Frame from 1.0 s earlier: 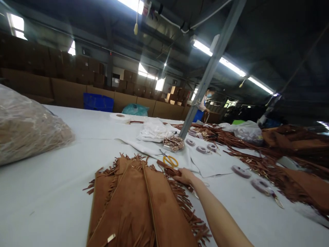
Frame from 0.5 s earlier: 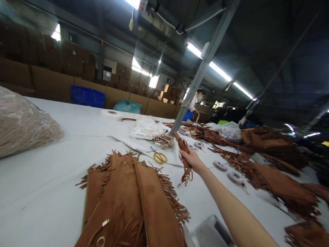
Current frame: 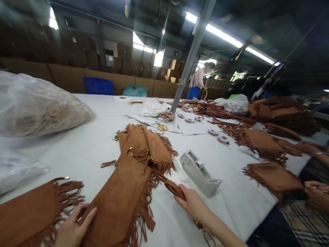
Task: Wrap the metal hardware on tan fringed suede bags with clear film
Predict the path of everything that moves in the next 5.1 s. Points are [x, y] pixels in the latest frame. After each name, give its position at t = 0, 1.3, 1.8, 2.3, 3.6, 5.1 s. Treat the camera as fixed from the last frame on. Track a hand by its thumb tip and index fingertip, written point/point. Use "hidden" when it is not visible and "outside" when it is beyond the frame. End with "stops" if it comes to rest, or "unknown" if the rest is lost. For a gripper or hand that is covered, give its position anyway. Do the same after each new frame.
tan fringed suede bag: [119, 202] outside outside hidden outside [113, 245]
bunch of brown straps with gold clasps: [182, 197] [184, 209] stops
brown wrist strap with gold clasp: hidden [191, 231] [190, 224] outside outside outside
left hand: [95, 212]/[92, 207] outside [69, 239]/[69, 242] unknown
right hand: [175, 196]/[176, 194] outside [202, 243]/[204, 242] outside outside outside/[54, 241]

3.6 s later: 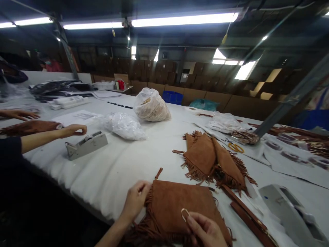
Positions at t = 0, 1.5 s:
tan fringed suede bag: [182, 209] [188, 200]
brown wrist strap with gold clasp: [198, 228] [160, 186]
left hand: [151, 184]/[153, 187] [155, 183]/[160, 185]
right hand: [187, 213]/[184, 219] [160, 177]/[157, 174]

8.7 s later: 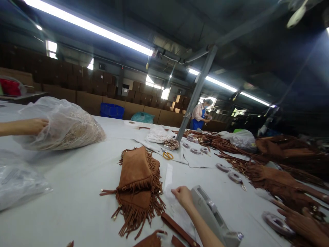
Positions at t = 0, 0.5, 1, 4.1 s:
clear plastic film sleeve: [172, 196] [183, 195] outside outside
right hand: [174, 188]/[177, 196] [183, 183]/[186, 191] outside outside

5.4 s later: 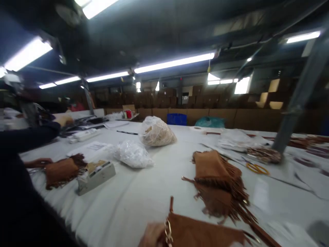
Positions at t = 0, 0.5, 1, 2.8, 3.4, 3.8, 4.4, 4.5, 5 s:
brown wrist strap with gold clasp: [168, 239] hidden hidden [177, 243] [180, 239] [180, 239] [186, 229] [185, 227] [182, 219]
clear plastic film sleeve: hidden hidden [215, 240] outside [214, 241] [210, 241] [210, 225] [207, 224] [198, 219]

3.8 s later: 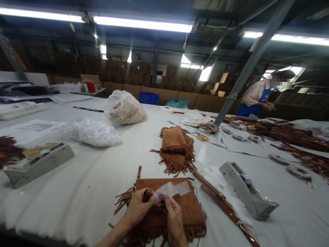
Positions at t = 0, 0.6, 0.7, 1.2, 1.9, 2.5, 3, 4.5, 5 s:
brown wrist strap with gold clasp: [147, 196] [153, 188] [152, 187] [150, 182] [140, 181] [144, 182] [143, 190] [147, 181] [143, 173]
clear plastic film sleeve: [170, 191] [171, 181] [169, 180] [162, 179] [162, 182] [167, 182] [149, 189] [153, 175] [149, 166]
left hand: [154, 196]/[153, 200] [153, 186]/[151, 195] [153, 187]/[151, 196] [150, 187]/[154, 174] [151, 183]/[150, 185] [153, 183]/[153, 187] [153, 190]/[151, 195] [150, 183]/[150, 190] unknown
right hand: [165, 195]/[159, 199] [167, 180]/[164, 180] [165, 179]/[163, 181] [163, 175]/[158, 182] [158, 175]/[155, 183] [153, 187]/[153, 185] [157, 190]/[153, 194] [156, 176]/[154, 177] unknown

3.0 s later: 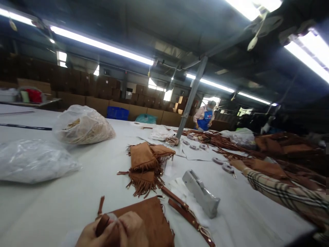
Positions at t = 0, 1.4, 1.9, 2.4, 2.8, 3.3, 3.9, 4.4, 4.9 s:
tan fringed suede bag: [141, 223] [141, 223] [141, 223] [141, 223] [141, 223] [141, 223] [141, 223] [141, 223] [129, 217]
brown wrist strap with gold clasp: [103, 224] [109, 210] [104, 201] [100, 194] [102, 187] [108, 180] [102, 179] [94, 180] [82, 198]
clear plastic film sleeve: [112, 220] [117, 201] [112, 190] [109, 181] [108, 178] [113, 172] [104, 174] [96, 170] [83, 185]
left hand: [117, 219]/[115, 227] [112, 212]/[113, 221] unknown
right hand: [121, 218]/[116, 225] [120, 200]/[118, 202] unknown

